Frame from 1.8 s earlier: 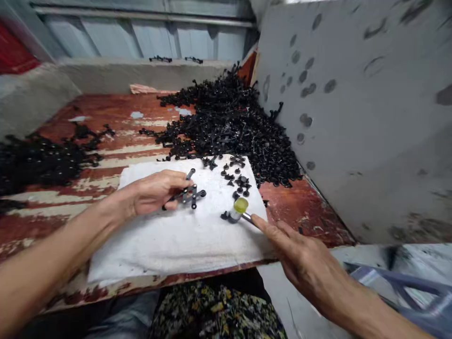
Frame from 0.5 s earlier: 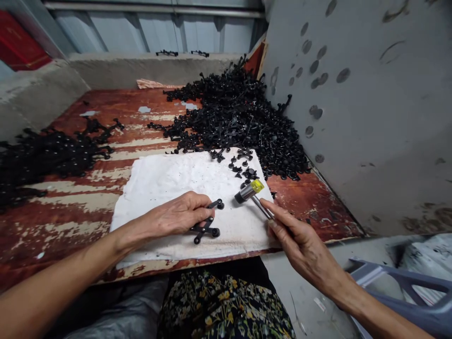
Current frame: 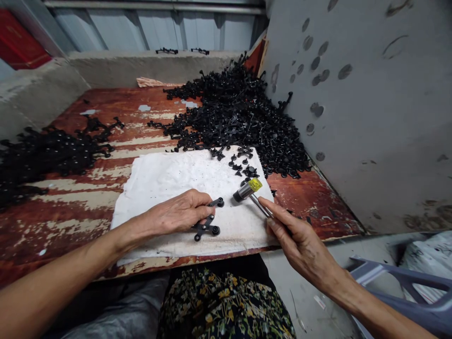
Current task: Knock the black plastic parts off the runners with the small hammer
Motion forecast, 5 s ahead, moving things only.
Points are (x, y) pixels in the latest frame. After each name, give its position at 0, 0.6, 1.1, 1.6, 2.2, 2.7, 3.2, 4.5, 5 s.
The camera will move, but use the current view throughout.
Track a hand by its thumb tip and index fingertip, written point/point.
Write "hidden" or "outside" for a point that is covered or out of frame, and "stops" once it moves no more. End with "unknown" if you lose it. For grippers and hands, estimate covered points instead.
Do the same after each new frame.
small hammer with yellow tip: (261, 205) (260, 205) (252, 203) (239, 199) (238, 201) (239, 203) (273, 193) (258, 184) (244, 189)
black plastic branched runner: (206, 218) (205, 219) (206, 219) (206, 221) (205, 222) (205, 221) (207, 191) (211, 195) (217, 222)
left hand: (220, 212)/(201, 221) (216, 212)/(199, 219) (212, 210)/(201, 218) (211, 212)/(202, 218) (211, 212)/(199, 218) (212, 212)/(202, 218) (217, 195)/(210, 192) (215, 197)/(211, 194) (224, 222)/(213, 222)
right hand: (272, 220)/(254, 199) (269, 220)/(255, 198) (270, 221)/(249, 195) (271, 223)/(240, 195) (272, 224)/(244, 193) (271, 226)/(241, 197) (293, 211)/(274, 191) (252, 192)/(246, 189) (236, 197)/(242, 202)

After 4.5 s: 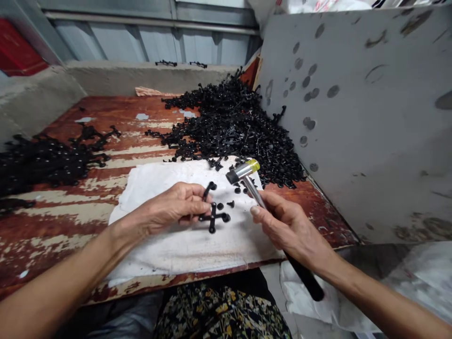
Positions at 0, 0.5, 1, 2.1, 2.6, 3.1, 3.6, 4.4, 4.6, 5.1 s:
small hammer with yellow tip: (258, 197) (244, 202) (247, 193) (259, 206) (256, 206) (242, 201) (236, 206) (248, 201) (248, 205) (245, 198)
black plastic branched runner: (210, 208) (217, 238) (203, 192) (206, 197) (207, 197) (207, 195) (209, 192) (208, 193) (208, 195) (206, 201)
left hand: (215, 211)/(211, 207) (225, 238)/(213, 236) (211, 190)/(205, 187) (207, 198)/(205, 195) (208, 196)/(204, 195) (209, 195)/(204, 192) (211, 194)/(207, 190) (211, 196)/(205, 191) (211, 194)/(208, 193) (202, 196)/(197, 192)
right hand: (252, 206)/(245, 201) (236, 211)/(242, 215) (234, 200)/(239, 206) (250, 213)/(254, 221) (254, 212)/(251, 224) (263, 222)/(240, 198) (266, 226)/(240, 202) (269, 228)/(243, 197) (271, 230)/(241, 201) (269, 220)/(247, 198)

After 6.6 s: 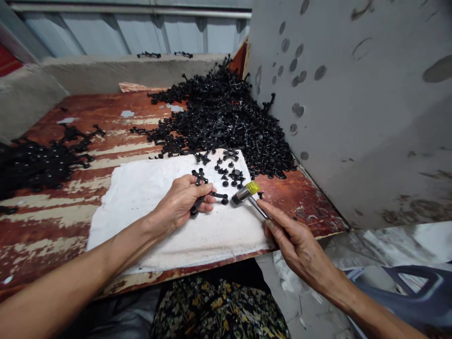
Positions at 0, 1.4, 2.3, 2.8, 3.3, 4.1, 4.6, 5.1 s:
small hammer with yellow tip: (258, 208) (248, 199) (242, 198) (290, 194) (272, 196) (287, 182) (286, 186) (288, 189)
right hand: (269, 223)/(254, 199) (271, 221)/(246, 194) (276, 225)/(250, 195) (287, 209)/(279, 201) (280, 207)/(285, 211) (273, 178)/(275, 183) (277, 170)/(268, 173) unknown

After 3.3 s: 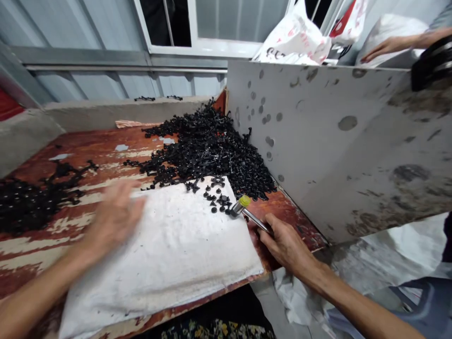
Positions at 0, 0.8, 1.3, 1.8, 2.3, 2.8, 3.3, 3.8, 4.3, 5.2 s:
small hammer with yellow tip: (255, 219) (266, 206) (268, 208) (270, 211) (271, 214) (271, 214) (272, 215) (272, 215) stops
left hand: (159, 196)/(161, 187) (228, 208)/(239, 197) unknown
right hand: (263, 229)/(268, 234) (253, 203)/(257, 208) (258, 194)/(251, 197) unknown

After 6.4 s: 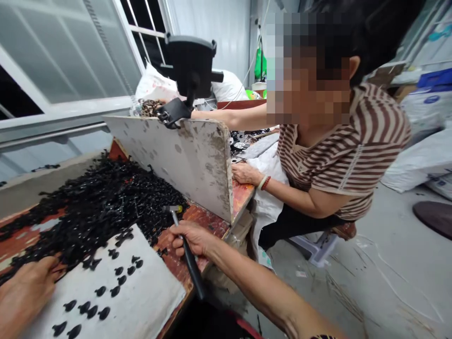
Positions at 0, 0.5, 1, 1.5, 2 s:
black plastic branched runner: hidden (96, 252) (135, 246) (146, 251) (148, 254)

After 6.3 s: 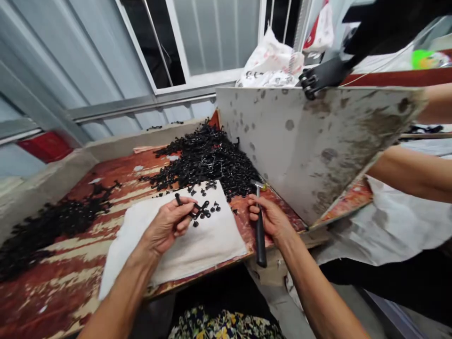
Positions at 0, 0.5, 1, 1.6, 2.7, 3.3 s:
small hammer with yellow tip: (258, 209) (253, 205) (257, 208) (244, 209) hidden (243, 209)
black plastic branched runner: (194, 207) (177, 214) (162, 219) (156, 217) (160, 216) (161, 216)
right hand: (251, 191)/(243, 191) (248, 188)/(241, 188) (248, 196)/(247, 197) (237, 203)/(239, 199) unknown

